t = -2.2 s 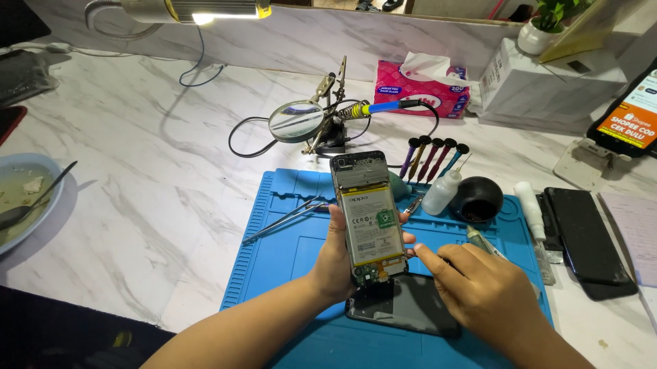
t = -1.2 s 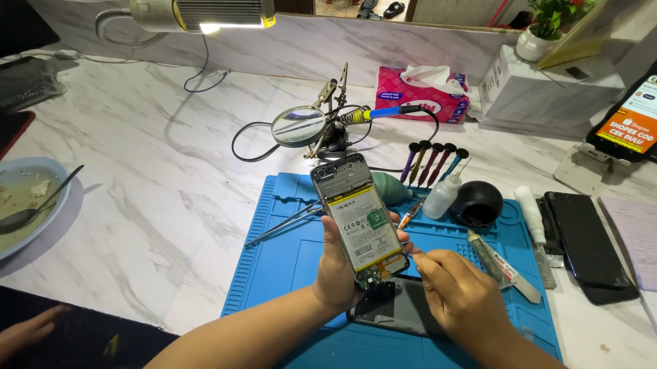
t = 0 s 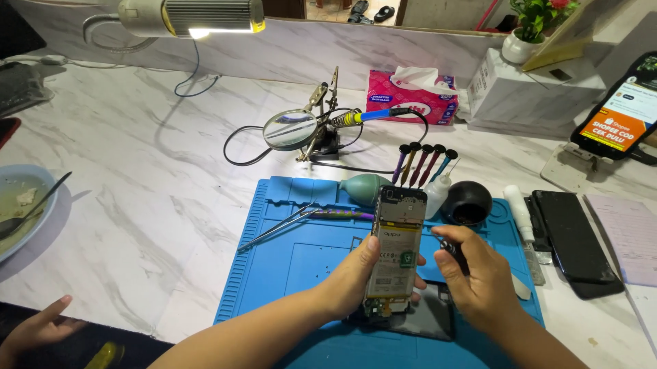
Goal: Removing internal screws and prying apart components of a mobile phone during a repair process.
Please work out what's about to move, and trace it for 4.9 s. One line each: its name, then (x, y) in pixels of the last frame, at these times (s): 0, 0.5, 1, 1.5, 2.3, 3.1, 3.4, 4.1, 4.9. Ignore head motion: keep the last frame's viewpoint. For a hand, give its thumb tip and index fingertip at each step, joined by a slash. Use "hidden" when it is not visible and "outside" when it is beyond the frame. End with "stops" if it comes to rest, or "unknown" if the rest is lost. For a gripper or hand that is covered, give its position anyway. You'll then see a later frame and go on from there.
opened Oppo phone with exposed battery: (394, 253) (408, 272) (412, 278) (415, 282) (423, 283) (398, 270) (400, 273) (414, 260) (395, 273)
dark gray precision screwdriver: (453, 251) (455, 260) (442, 273) (462, 275) (476, 293) (463, 248) (465, 248) (467, 256) (458, 252)
left hand: (375, 238)/(418, 237) (395, 261)/(428, 263) (402, 269)/(428, 279) (401, 266)/(432, 273) (406, 268)/(455, 277) (375, 241)/(428, 233) (381, 249)/(429, 237) (413, 277)/(429, 227) (407, 259)/(412, 217)
right hand: (441, 255)/(437, 230) (438, 249)/(449, 246) (430, 266)/(450, 259) (439, 255)/(459, 251) (469, 276)/(477, 267) (463, 264)/(458, 232) (466, 262)/(460, 233) (466, 251)/(449, 247) (457, 241)/(440, 254)

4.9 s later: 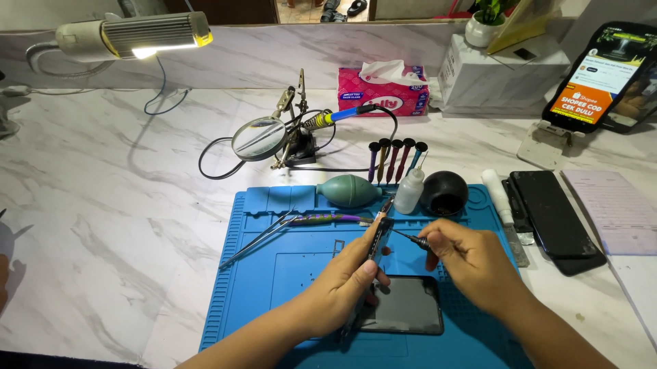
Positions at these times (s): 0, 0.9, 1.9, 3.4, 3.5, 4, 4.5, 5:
right hand: (428, 234)/(416, 248) (425, 234)/(429, 266) (416, 249)/(411, 241) (410, 268)/(430, 238) (414, 256)/(422, 253) (410, 266)/(438, 246) (420, 246)/(437, 268) (410, 261)/(419, 237)

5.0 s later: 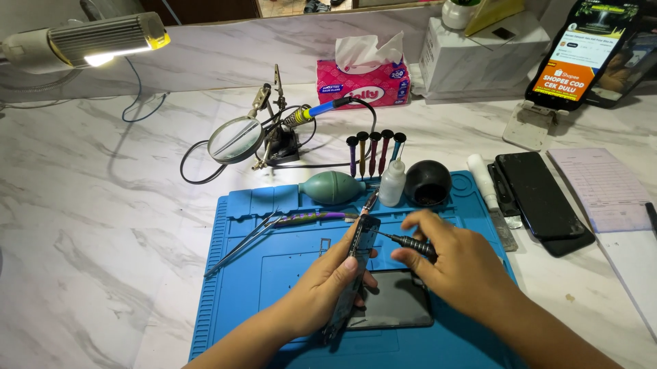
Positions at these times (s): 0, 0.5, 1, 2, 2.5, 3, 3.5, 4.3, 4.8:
opened Oppo phone with exposed battery: (351, 278) (366, 297) (376, 304) (374, 301) (373, 308) stops
dark gray precision screwdriver: (418, 246) (439, 226) (400, 252) (385, 259) (364, 253) (368, 243) stops
left hand: (356, 257)/(367, 217) (362, 255)/(372, 257) (369, 265)/(380, 266) (364, 267)/(380, 260) (363, 271)/(375, 263) (365, 268)/(373, 270) (365, 270)/(375, 263) stops
right hand: (393, 255)/(403, 229) (432, 242)/(443, 209) (404, 264)/(429, 236) (389, 272)/(397, 245) (366, 265)/(370, 246) (362, 259)/(377, 236) (373, 253)/(377, 228) (370, 264)/(376, 234) (376, 260)/(375, 230)

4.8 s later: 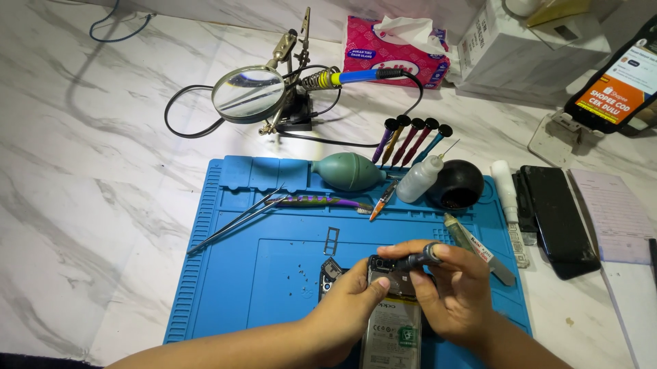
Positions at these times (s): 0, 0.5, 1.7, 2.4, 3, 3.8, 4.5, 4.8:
dark gray precision screwdriver: (415, 260) (420, 264) (425, 255) (422, 253) (429, 255) (426, 253) (429, 261) (431, 257)
right hand: (418, 277)/(437, 249) (406, 297)/(446, 257) (404, 273)/(452, 243) (414, 272)/(447, 240) (409, 270)/(456, 245) (405, 267)/(451, 244) (410, 270)/(450, 251) (409, 268)/(454, 243)

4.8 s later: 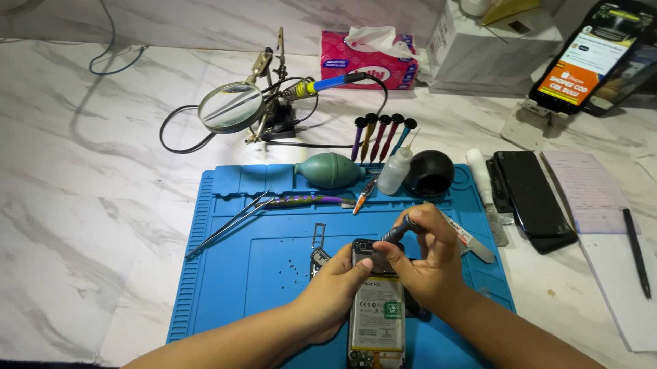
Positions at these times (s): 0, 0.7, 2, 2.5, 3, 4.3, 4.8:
dark gray precision screwdriver: (395, 233) (397, 232) (412, 226) (409, 234) (404, 227) (411, 225) (414, 217)
right hand: (380, 246)/(410, 216) (379, 246)/(409, 215) (400, 245)/(433, 213) (391, 254)/(428, 224) (398, 241)/(418, 212) (394, 239)/(429, 209) (403, 234)/(433, 196)

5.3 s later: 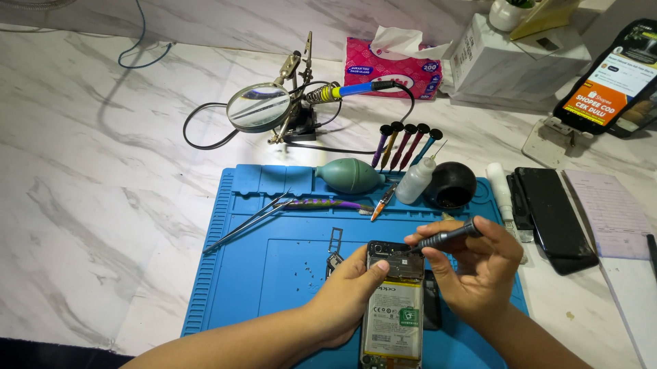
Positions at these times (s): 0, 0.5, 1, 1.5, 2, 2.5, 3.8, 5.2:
dark gray precision screwdriver: (443, 238) (426, 252) (418, 261) (421, 256) (434, 243) (427, 255) (421, 261) (413, 250)
left hand: (389, 262)/(397, 257) (390, 264)/(398, 259) (393, 270)/(400, 254) (393, 270)/(400, 265) (395, 273)/(401, 270) (394, 271)/(402, 265) stops
right hand: (428, 254)/(474, 225) (411, 267)/(457, 246) (414, 277)/(438, 253) (405, 276)/(447, 246) (438, 255)/(459, 222) (410, 272)/(455, 245) (402, 274)/(449, 249) (394, 275)/(425, 234)

